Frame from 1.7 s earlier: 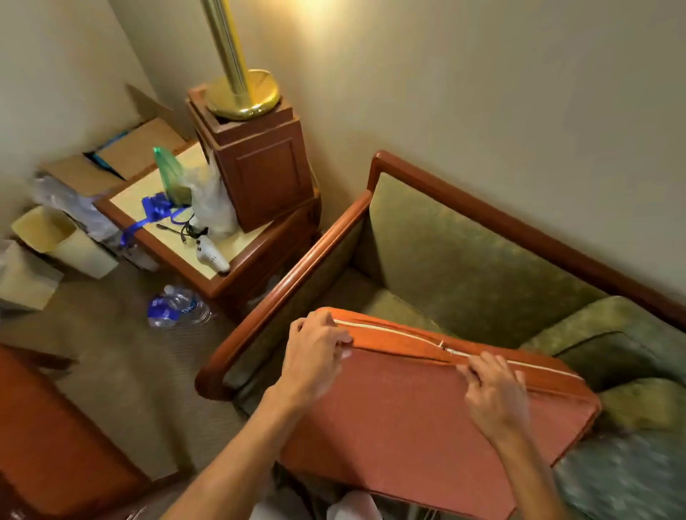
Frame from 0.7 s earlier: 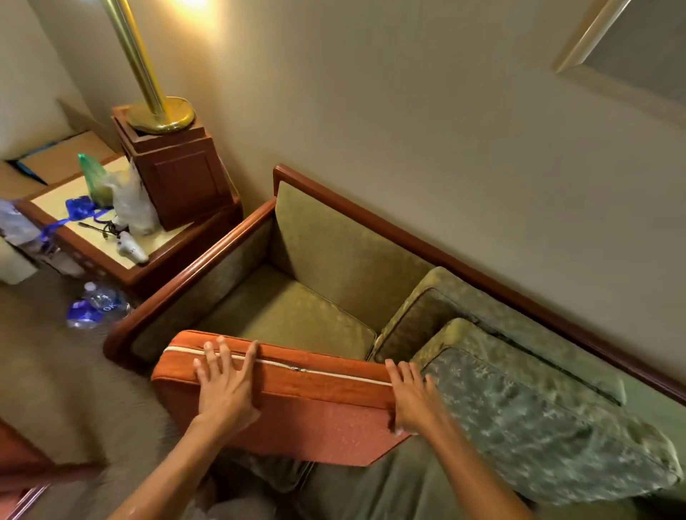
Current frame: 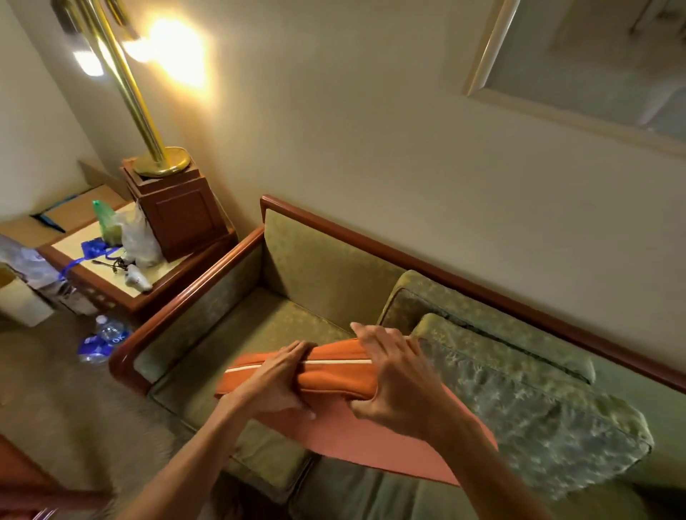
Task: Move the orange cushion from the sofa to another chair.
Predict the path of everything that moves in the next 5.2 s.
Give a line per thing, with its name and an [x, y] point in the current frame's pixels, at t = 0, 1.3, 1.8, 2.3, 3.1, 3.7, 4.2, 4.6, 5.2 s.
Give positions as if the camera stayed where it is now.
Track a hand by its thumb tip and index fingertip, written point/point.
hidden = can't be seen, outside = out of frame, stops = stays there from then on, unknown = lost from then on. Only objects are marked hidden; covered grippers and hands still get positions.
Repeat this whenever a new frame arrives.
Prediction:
orange cushion: [348, 413] [287, 372] [333, 397] [321, 384] [287, 357] [287, 361] [287, 361] [277, 363] [179, 355]
left hand: [312, 420]/[318, 349] [302, 389]/[328, 324] [274, 389]/[285, 320] [287, 355]/[302, 283] [227, 341]/[234, 281] [252, 361]/[277, 316] [242, 360]/[269, 312] [235, 367]/[246, 326] [108, 386]/[109, 332]
right hand: [348, 404]/[354, 321] [347, 421]/[371, 355] [290, 373]/[317, 299] [335, 405]/[363, 347] [292, 372]/[320, 330] [287, 378]/[316, 334] [297, 390]/[323, 336] [285, 388]/[309, 344] [214, 361]/[202, 316]

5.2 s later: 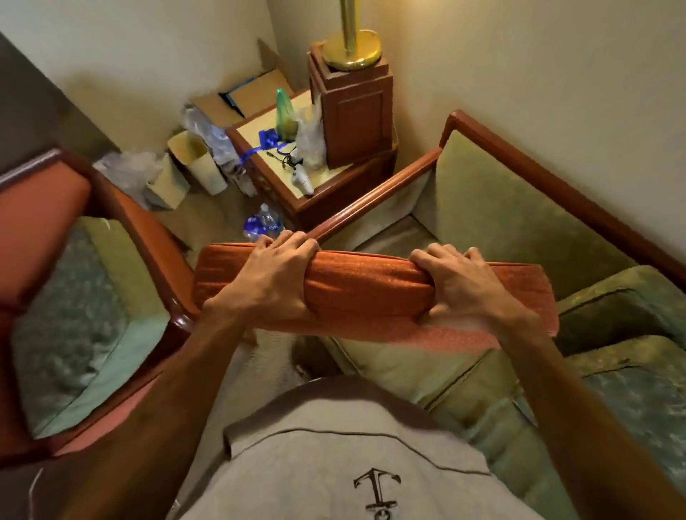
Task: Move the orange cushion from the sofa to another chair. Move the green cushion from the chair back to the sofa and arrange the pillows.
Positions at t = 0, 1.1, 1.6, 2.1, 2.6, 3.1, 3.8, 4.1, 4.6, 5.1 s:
orange cushion: [373, 298] outside outside outside outside outside outside stops
green patterned cushion with zipper: [88, 322] [88, 322] [88, 322] [88, 322] [88, 322] [88, 322] [83, 317] [70, 323] [5, 347] [7, 385]
left hand: [324, 320]/[321, 258] outside outside outside outside outside outside outside outside outside
right hand: [419, 326]/[408, 268] outside outside outside outside outside [20, 289]/[68, 264] [6, 306]/[44, 284] outside outside

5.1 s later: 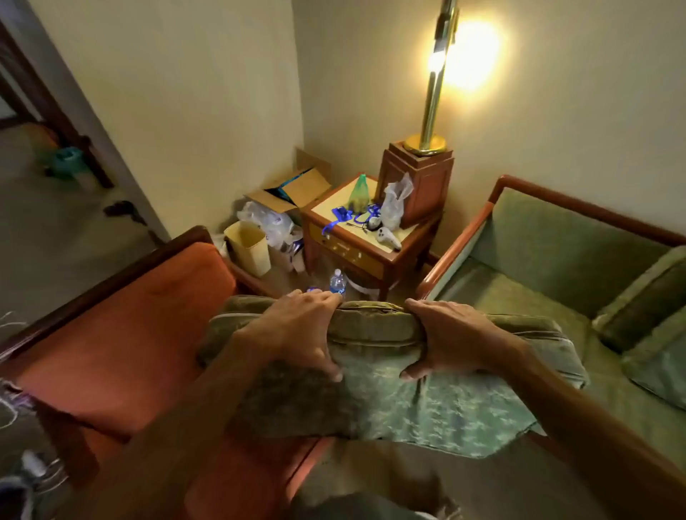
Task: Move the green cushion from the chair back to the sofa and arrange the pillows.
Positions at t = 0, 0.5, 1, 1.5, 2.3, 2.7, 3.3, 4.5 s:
green patterned cushion with zipper: [391, 375] [532, 353] [565, 364] [543, 384] [485, 359] [496, 347] [590, 377] [547, 360]
left hand: [344, 380]/[339, 315] [602, 325]/[592, 273] [647, 294]/[647, 252] [587, 319]/[598, 282] outside outside [664, 303]/[685, 251] outside
right hand: [400, 383]/[404, 327] [670, 345]/[672, 291] outside [669, 350]/[680, 311] outside outside outside outside

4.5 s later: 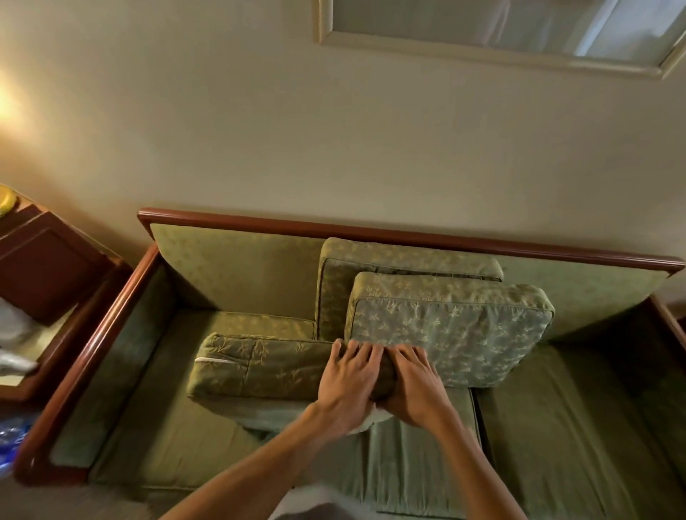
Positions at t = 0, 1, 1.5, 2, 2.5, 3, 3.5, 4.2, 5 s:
green patterned cushion with zipper: [295, 384] [132, 396] [145, 404] [193, 385] [275, 387] [281, 379] [280, 388] [280, 387] [258, 364]
left hand: [375, 398]/[379, 342] [63, 435]/[65, 338] [74, 425]/[67, 350] [88, 388]/[88, 327] [168, 401]/[176, 346] [272, 395]/[258, 334] [264, 358]/[252, 354] [236, 401]/[233, 340] [210, 372]/[207, 334]
right hand: [365, 405]/[379, 351] [141, 430]/[168, 342] [175, 426]/[179, 350] [220, 372]/[206, 345] [280, 401]/[285, 343] [322, 395]/[355, 340] [293, 354]/[316, 355] [309, 406]/[328, 352] [283, 362]/[302, 326]

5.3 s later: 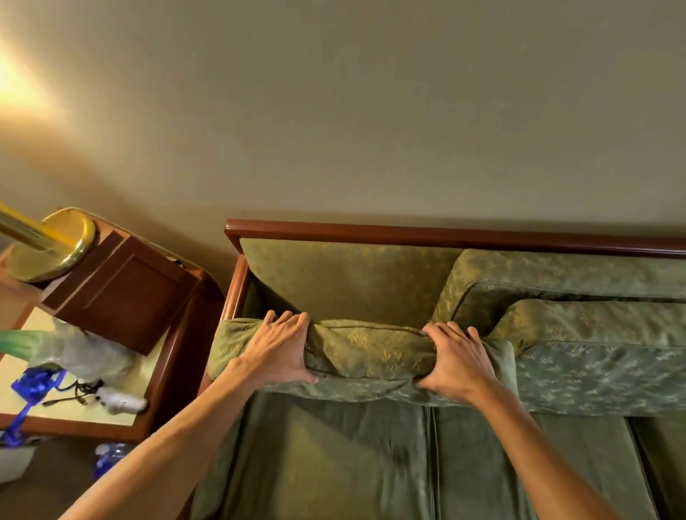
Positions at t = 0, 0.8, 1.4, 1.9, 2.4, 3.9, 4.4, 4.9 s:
green patterned cushion with zipper: [362, 362] [347, 305] [344, 304] [337, 308] stops
green patterned cushion: [600, 359] [600, 359] [600, 359] [600, 359] [600, 359] [589, 354] [591, 399] outside
left hand: [321, 384]/[306, 332] [302, 291]/[297, 242] [277, 282]/[277, 245] [301, 230]/[282, 211] [680, 380]/[616, 321] [678, 395]/[629, 312] [683, 470]/[638, 392] outside
right hand: [413, 384]/[421, 331] [378, 287]/[381, 248] [388, 283]/[404, 250] [406, 254]/[449, 246] outside outside outside outside

